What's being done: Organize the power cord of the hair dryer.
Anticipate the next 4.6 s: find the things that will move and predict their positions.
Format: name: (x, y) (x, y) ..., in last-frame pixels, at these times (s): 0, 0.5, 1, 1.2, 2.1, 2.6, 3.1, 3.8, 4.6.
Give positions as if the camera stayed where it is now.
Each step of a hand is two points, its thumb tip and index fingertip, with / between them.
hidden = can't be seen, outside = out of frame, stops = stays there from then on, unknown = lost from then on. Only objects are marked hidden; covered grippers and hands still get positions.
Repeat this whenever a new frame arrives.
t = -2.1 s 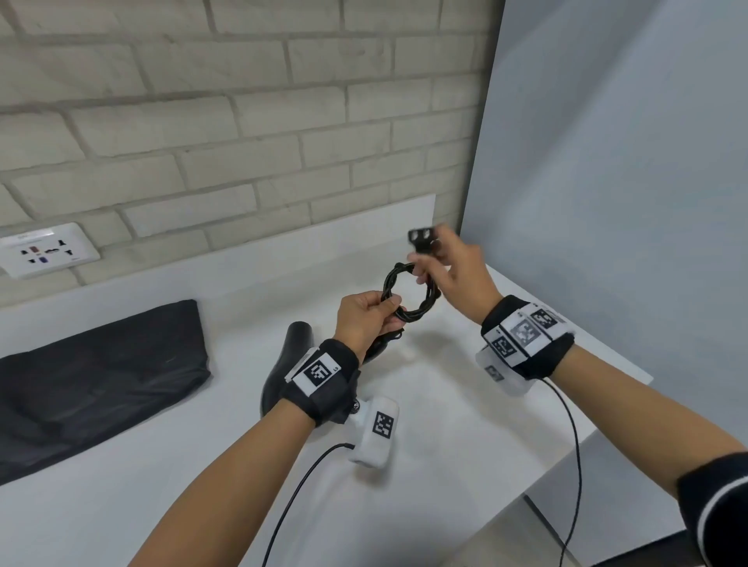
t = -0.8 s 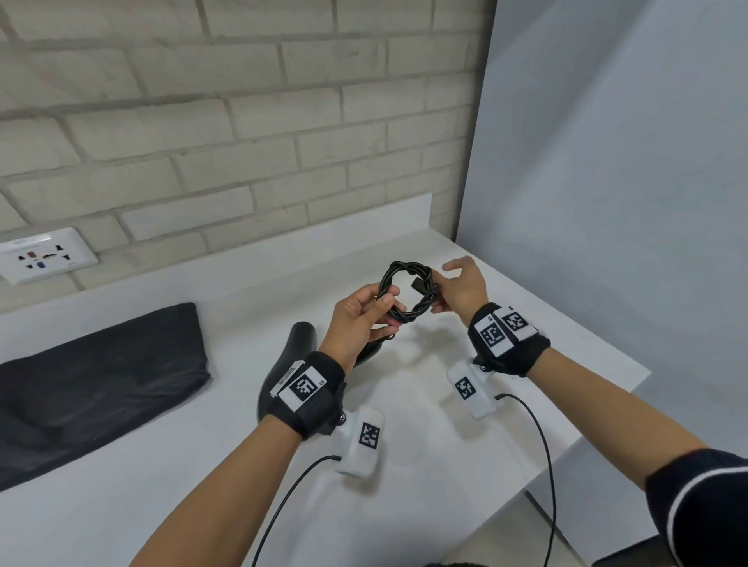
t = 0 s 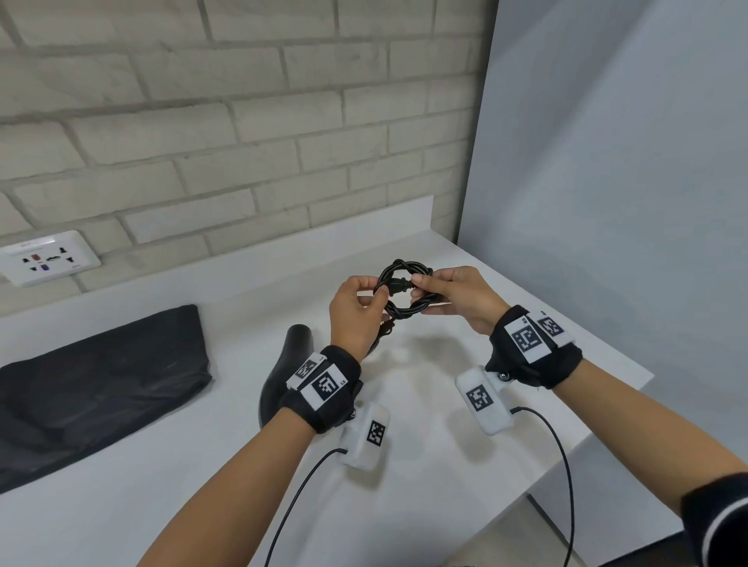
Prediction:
black hair dryer: (283, 374) (283, 374) (283, 374) (283, 374) (283, 374) (283, 374) (283, 374) (299, 385) (280, 386)
coiled black power cord with plug: (404, 289) (402, 289) (404, 291) (403, 291) (402, 294) (400, 301) (392, 304) (397, 312) (374, 379)
left hand: (382, 285)/(381, 283) (380, 289)/(380, 287) (378, 296)/(381, 290) (378, 295)/(381, 293) (377, 301)/(386, 300) (400, 305)/(386, 281) (374, 305)/(365, 292) (313, 385)/(264, 349) (291, 417)/(249, 367)
right hand: (412, 276)/(415, 288) (408, 272)/(411, 285) (408, 276)/(409, 289) (404, 276)/(398, 289) (400, 281)/(401, 292) (390, 276)/(391, 296) (401, 285)/(401, 297) (401, 291)/(397, 299) (370, 367)/(373, 362)

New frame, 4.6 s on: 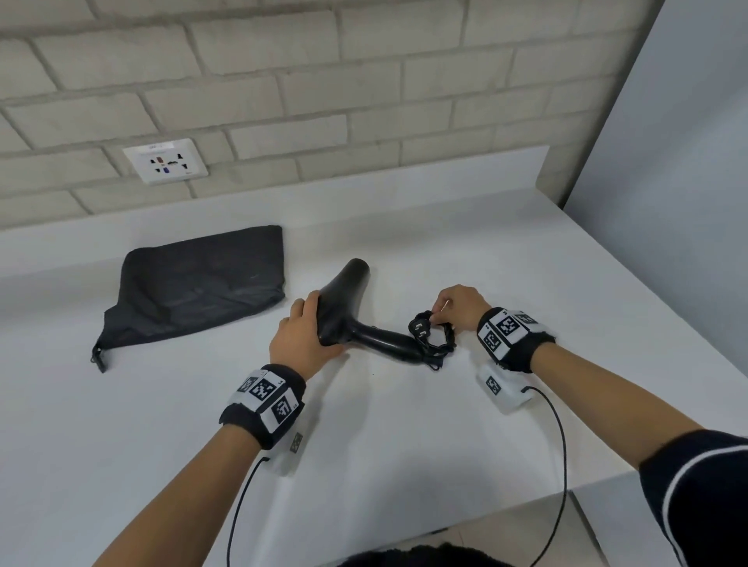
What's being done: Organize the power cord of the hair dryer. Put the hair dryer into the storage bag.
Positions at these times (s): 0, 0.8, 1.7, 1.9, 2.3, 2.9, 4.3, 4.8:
black hair dryer: (341, 318) (341, 316) (337, 300) stops
black zippered storage bag: (196, 284) (196, 284) (192, 280) (192, 280) (182, 302) (437, 216) (586, 307) (585, 306)
left hand: (347, 348)/(317, 294) (339, 324)/(309, 286) (118, 313)/(105, 321) (130, 317)/(105, 331) (109, 340)/(105, 347) (311, 210)/(321, 204) (487, 319)/(491, 306) (476, 296)/(479, 297)
right hand: (431, 321)/(435, 317) (411, 303)/(419, 298) (245, 292)/(253, 284) (265, 293)/(251, 295) (240, 268)/(252, 265) (519, 171)/(511, 182) (488, 326)/(486, 309) (497, 314)/(507, 306)

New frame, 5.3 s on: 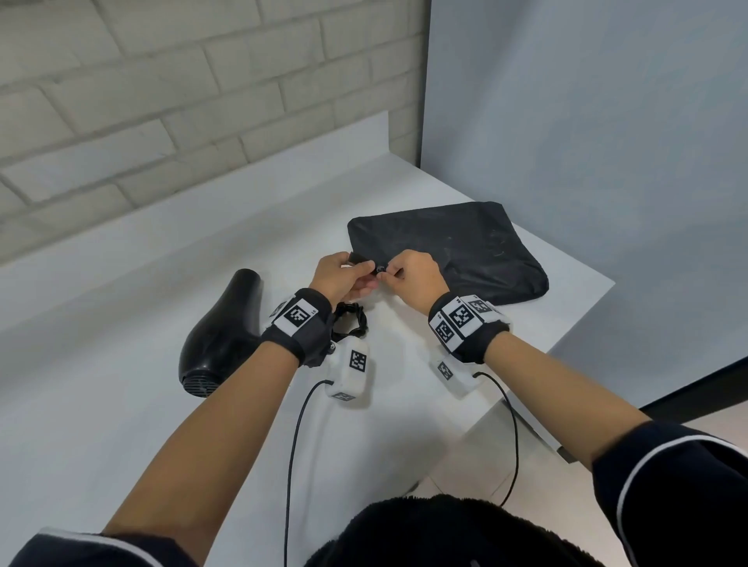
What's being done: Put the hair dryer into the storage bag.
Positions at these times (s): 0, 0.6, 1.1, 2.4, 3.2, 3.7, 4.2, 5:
black hair dryer: (224, 337) (224, 337) (224, 337) (224, 337) (235, 363) (260, 344) (259, 345) (273, 328)
coiled black power cord with plug: (348, 320) (348, 320) (348, 320) (348, 320) (348, 320) (356, 277) (372, 285) (349, 275)
black zippered storage bag: (451, 249) (406, 238) (397, 249) (399, 248) (401, 251) (399, 248) (402, 253) (403, 253)
left hand: (372, 263)/(369, 265) (305, 258)/(307, 258) (299, 251)/(304, 254) (277, 259)/(274, 262) (240, 354)/(234, 369) (256, 330)/(258, 352) (267, 337)/(245, 344) (280, 309)/(261, 331)
right hand: (381, 273)/(390, 283) (509, 280)/(520, 285) (422, 304)/(424, 286) (400, 274)/(387, 230) (390, 298)/(374, 255) (377, 294)/(361, 251) (355, 270)/(365, 283) (371, 273)/(348, 250)

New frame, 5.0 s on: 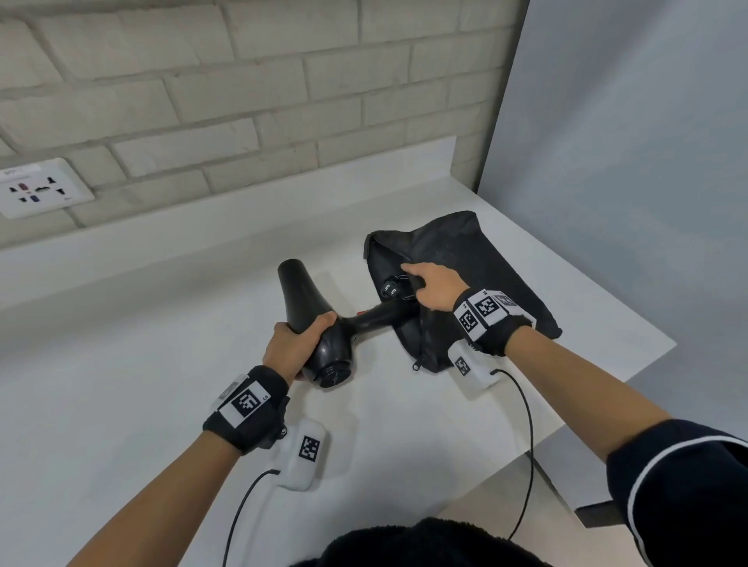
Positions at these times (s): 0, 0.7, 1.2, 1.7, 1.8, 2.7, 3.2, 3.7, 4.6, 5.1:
black hair dryer: (324, 327) (379, 305) (358, 317) (344, 312) (350, 310) (368, 287) (374, 284) (358, 305) hidden hidden
black zippered storage bag: (458, 276) (456, 271) (425, 265) (385, 254) (386, 252) (389, 248) (390, 249) (347, 271) (340, 284) (347, 288)
left hand: (336, 310)/(310, 328) (401, 283)/(377, 307) (374, 297)/(369, 309) (368, 285)/(361, 304) (371, 285)/(368, 303) (283, 275)/(297, 275) (314, 280)/(314, 273) (295, 320)/(301, 285) (378, 319)/(386, 272) (300, 316)/(310, 317)
right hand: (424, 290)/(404, 265) (415, 289)/(393, 275) (406, 286)/(369, 278) (375, 293)/(344, 273) (379, 294)/(353, 255) (400, 322)/(386, 267) (404, 320)/(393, 262) (399, 331)/(377, 275) (426, 311)/(412, 310) (434, 303)/(435, 316)

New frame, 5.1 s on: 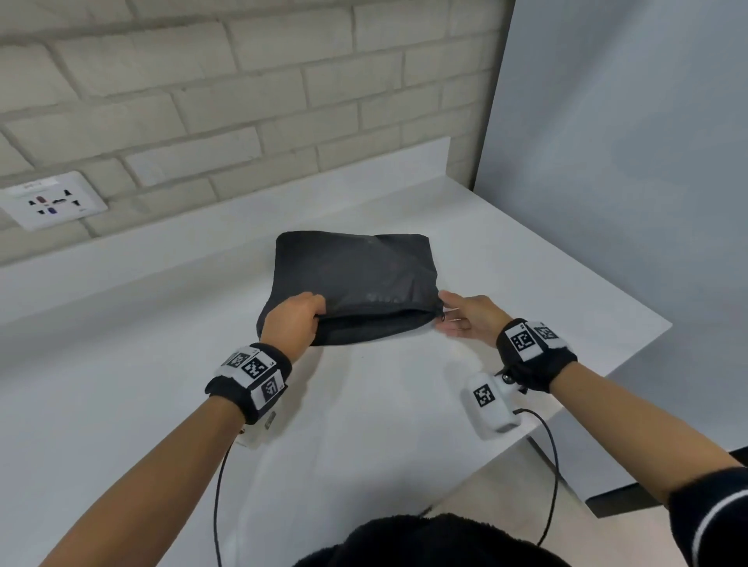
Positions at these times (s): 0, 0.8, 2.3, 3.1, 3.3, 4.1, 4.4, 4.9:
black zippered storage bag: (353, 283) (352, 285) (353, 281) (339, 286) (290, 304) (108, 353) (108, 342) (99, 321)
left hand: (309, 311)/(318, 312) (443, 303)/(448, 323) (255, 346)/(253, 354) (292, 328)/(290, 334) (234, 348)/(236, 353) (117, 394)/(80, 352) (126, 385)/(118, 342) (112, 358)/(109, 318)
right hand: (436, 293)/(439, 307) (443, 317)/(447, 302) (445, 294)/(438, 302) (387, 276)/(402, 282) (340, 288)/(355, 290) (156, 368)/(143, 312) (155, 362)/(137, 320) (144, 336)/(129, 298)

